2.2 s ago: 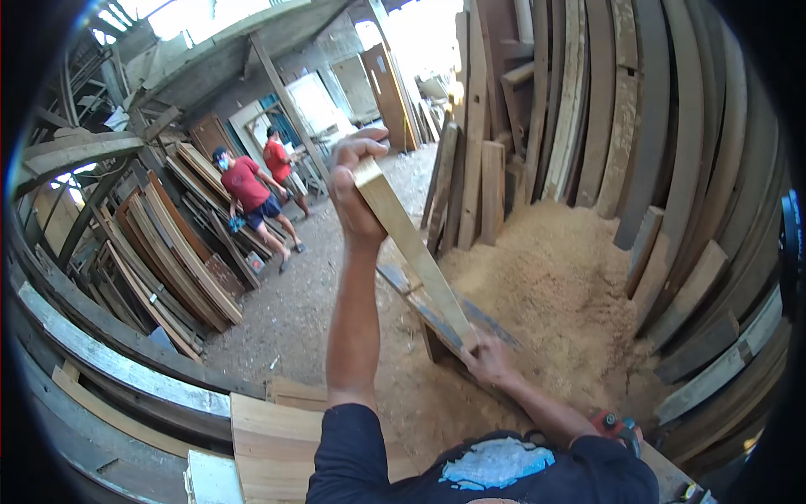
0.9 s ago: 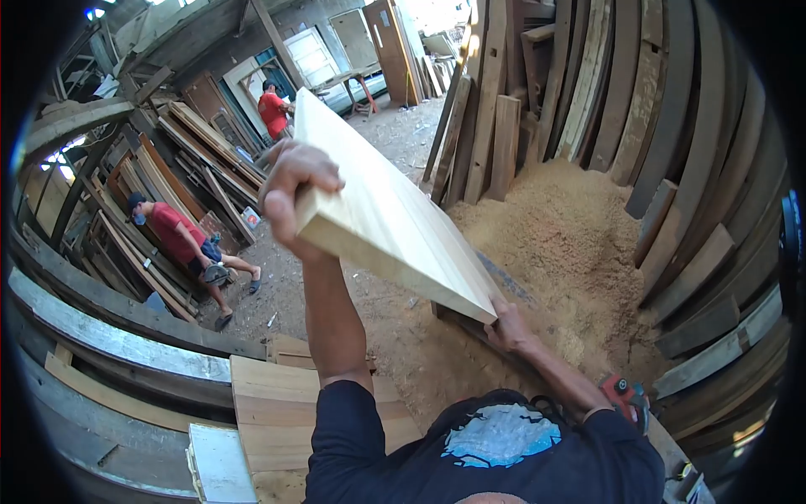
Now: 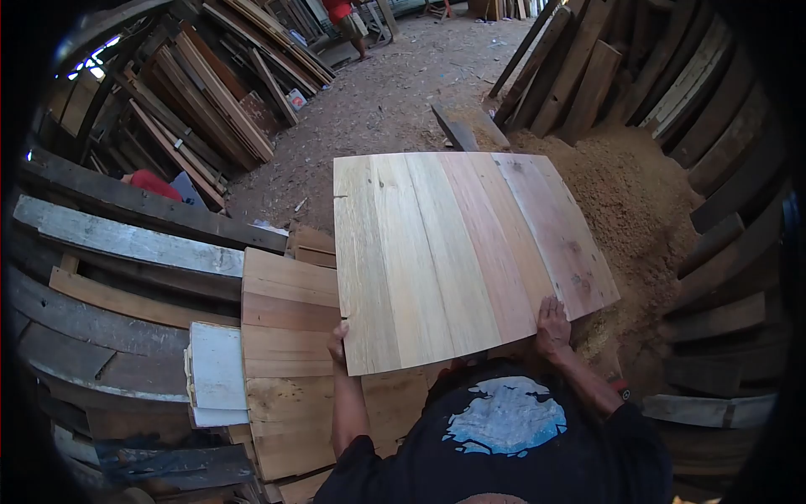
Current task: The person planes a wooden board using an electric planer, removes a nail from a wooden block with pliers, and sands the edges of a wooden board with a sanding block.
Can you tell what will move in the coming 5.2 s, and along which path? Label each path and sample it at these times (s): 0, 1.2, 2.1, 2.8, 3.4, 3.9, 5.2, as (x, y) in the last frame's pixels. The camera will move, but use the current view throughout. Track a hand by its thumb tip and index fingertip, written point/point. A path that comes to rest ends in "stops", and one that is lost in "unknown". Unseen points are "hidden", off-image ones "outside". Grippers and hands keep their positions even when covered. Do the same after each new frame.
glued wooden panel with pale and pinkish planks: (460, 252) (495, 266) (533, 236) (545, 235) (552, 230) (547, 227) (542, 230)
red and teal electric planer: (621, 391) (621, 391) (621, 391) (616, 410) (610, 387) (568, 309) (509, 297)
left hand: (340, 321)/(360, 308) (411, 343)/(412, 347) (456, 296)/(465, 302) (486, 307)/(485, 319) (484, 289)/(485, 303) (471, 286)/(479, 295) (459, 294)/(479, 292)
right hand: (543, 320)/(549, 295) (544, 335)/(541, 332) (579, 308)/(574, 309) (622, 422)/(627, 416) (620, 385)/(621, 381) (579, 310)/(574, 321) (512, 300)/(517, 310)

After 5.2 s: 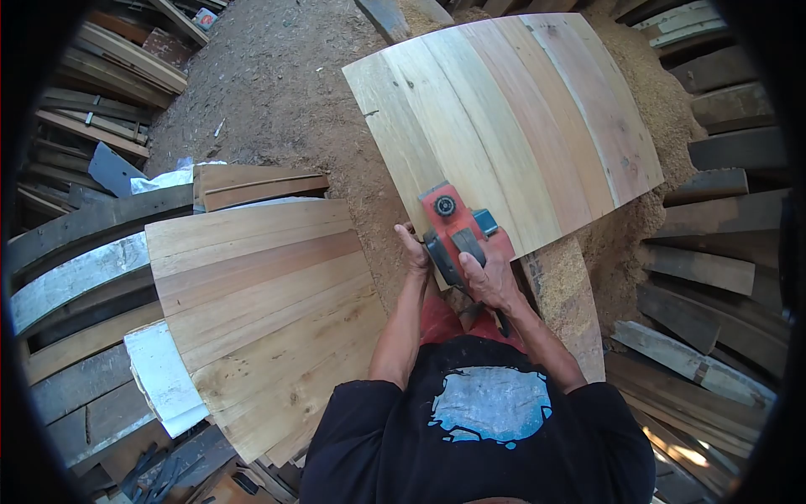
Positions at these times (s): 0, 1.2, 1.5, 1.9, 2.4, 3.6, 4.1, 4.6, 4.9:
red and teal electric planer: (458, 237) (404, 133) (385, 99) (364, 65) (368, 60) (477, 297) (456, 271) (429, 218) (413, 183)
left hand: (392, 226)/(419, 218) (416, 222)/(420, 224) (424, 219)/(422, 224) (425, 223)/(424, 227) (421, 223)/(416, 224) (405, 214)/(424, 205) (385, 233)/(415, 236) (393, 238)/(426, 233) (410, 236)/(431, 228)
right hand: (461, 256)/(470, 258) (398, 129)/(413, 147) (378, 90)/(394, 110) (357, 51)/(372, 74) (383, 38)/(381, 60) (484, 324)/(486, 318) (457, 295)/(468, 291) (424, 221)/(435, 227) (406, 179)/(419, 190)

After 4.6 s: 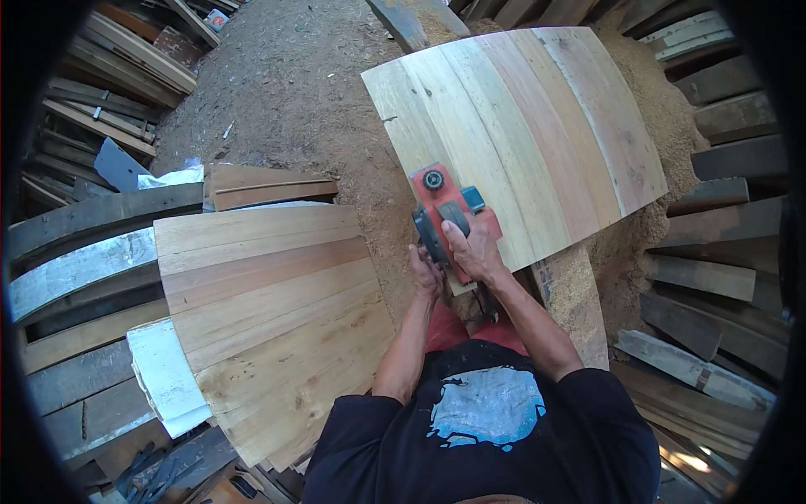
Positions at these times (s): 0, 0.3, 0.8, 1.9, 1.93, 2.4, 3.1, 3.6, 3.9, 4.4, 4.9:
glued wooden panel with pale and pinkish planks: (514, 149) (515, 147) (509, 141) (512, 139) (512, 140) (514, 145) (518, 146) (514, 145) (512, 142) (512, 141) (505, 135)
red and teal electric planer: (450, 222) (436, 188) (408, 133) (438, 113) (448, 124) (514, 269) (497, 257) (474, 213) (460, 177) (435, 129) (411, 86)
left hand: (408, 243)/(441, 238) (425, 241)/(445, 234) (434, 242)/(443, 240) (437, 245)/(443, 250) (437, 245)/(442, 249) (427, 238)/(436, 235) (427, 238)/(441, 235) (429, 240)/(439, 241) (435, 239)/(439, 245) (458, 242)/(439, 243) (460, 240)/(443, 242)
right hand: (444, 224)/(453, 231) (428, 184)/(438, 195) (395, 115)/(408, 133) (443, 92)/(445, 118) (452, 106)/(455, 132) (521, 287)/(523, 295) (499, 274)/(505, 277) (473, 214)/(478, 225) (454, 170)/(460, 186) (426, 112)/(437, 134) (399, 63)/(410, 86)

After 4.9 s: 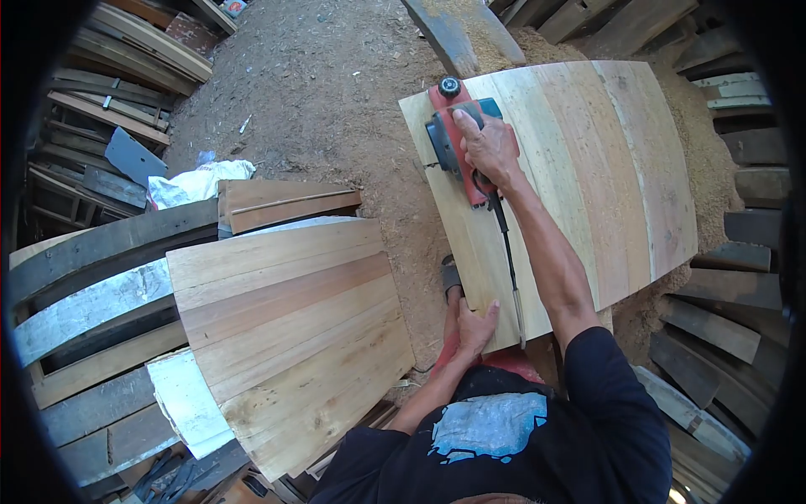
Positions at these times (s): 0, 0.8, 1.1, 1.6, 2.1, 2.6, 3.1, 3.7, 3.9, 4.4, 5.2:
glued wooden panel with pale and pinkish planks: (554, 192) (550, 191) (579, 207) (575, 192) (580, 197) (582, 200) (573, 189) (580, 197) (580, 197) (585, 194) (604, 225)
red and teal electric planer: (465, 140) (578, 251) (605, 350) (589, 409) (586, 407) (589, 418) (589, 417) (589, 416) (604, 410) stops
left hand: (494, 302)/(476, 298) (472, 299)/(470, 295) (488, 296)/(480, 294) (454, 280)/(452, 282) (463, 283)/(454, 293) (462, 282)/(454, 291) (459, 276)/(443, 277) (462, 285)/(451, 291) (460, 284)/(447, 291) (479, 296)/(467, 292) (422, 247)/(428, 249)
right hand: (455, 112)/(463, 138) (614, 268)/(598, 272) (627, 385)/(628, 365) (608, 438)/(606, 429) (604, 436)/(599, 435) (605, 446)/(600, 448) (605, 445)/(598, 448) (607, 443)/(602, 446) (633, 426)/(634, 422) (631, 298)/(633, 298) (667, 315)/(655, 298)

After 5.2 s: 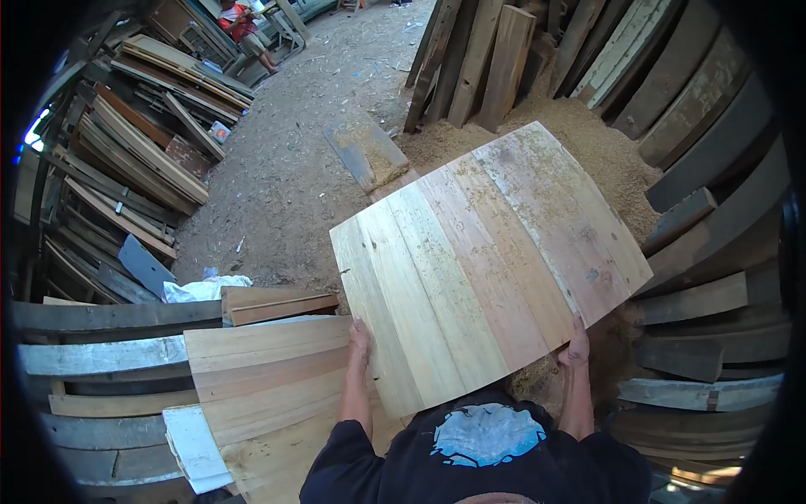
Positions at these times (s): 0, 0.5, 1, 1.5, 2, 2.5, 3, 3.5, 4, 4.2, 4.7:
glued wooden panel with pale and pinkish planks: (485, 265) (515, 307) (515, 305) (492, 328) (480, 314) (476, 317) (476, 311) (485, 316) (513, 288) (503, 275) (431, 294)
left hand: (356, 317)/(365, 320) (376, 364)/(386, 366) (389, 373)/(400, 374) (367, 371)/(373, 369) (358, 354)/(366, 352) (348, 351)/(357, 350) (339, 331)/(342, 336) (349, 345)/(359, 349) (389, 358)/(398, 358) (405, 366)/(419, 363) (401, 388)/(417, 385)
right hand: (576, 314)/(563, 304) (603, 350)/(603, 335) (604, 349)/(605, 330) (593, 353)/(582, 350) (569, 342)/(567, 343) (563, 367)/(565, 358) (530, 374)/(528, 376) (558, 383)/(558, 371) (556, 389)/(571, 358) (527, 402)/(533, 376) (405, 381)/(418, 381)

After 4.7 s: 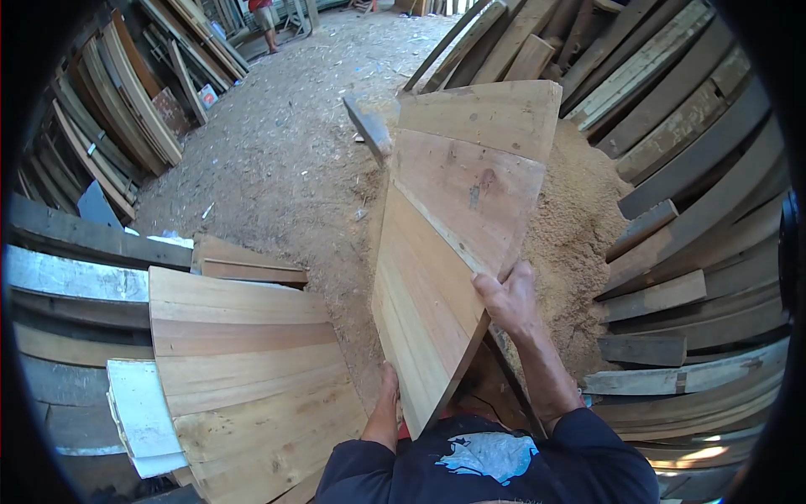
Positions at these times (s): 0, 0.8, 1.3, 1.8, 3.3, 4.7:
glued wooden panel with pale and pinkish planks: (453, 239) (412, 259) (401, 252) (397, 261) (365, 291) (420, 341)
left hand: (387, 359)/(402, 360) (383, 380)/(399, 382) (388, 367)/(402, 372) (410, 359)/(422, 366) (361, 262)/(332, 232) (459, 425)/(437, 377)
right hand: (480, 275)/(484, 283) (409, 284)/(426, 300) (395, 266)/(409, 275) (387, 264)/(391, 260) (390, 346)/(396, 336) (432, 387)/(436, 378)

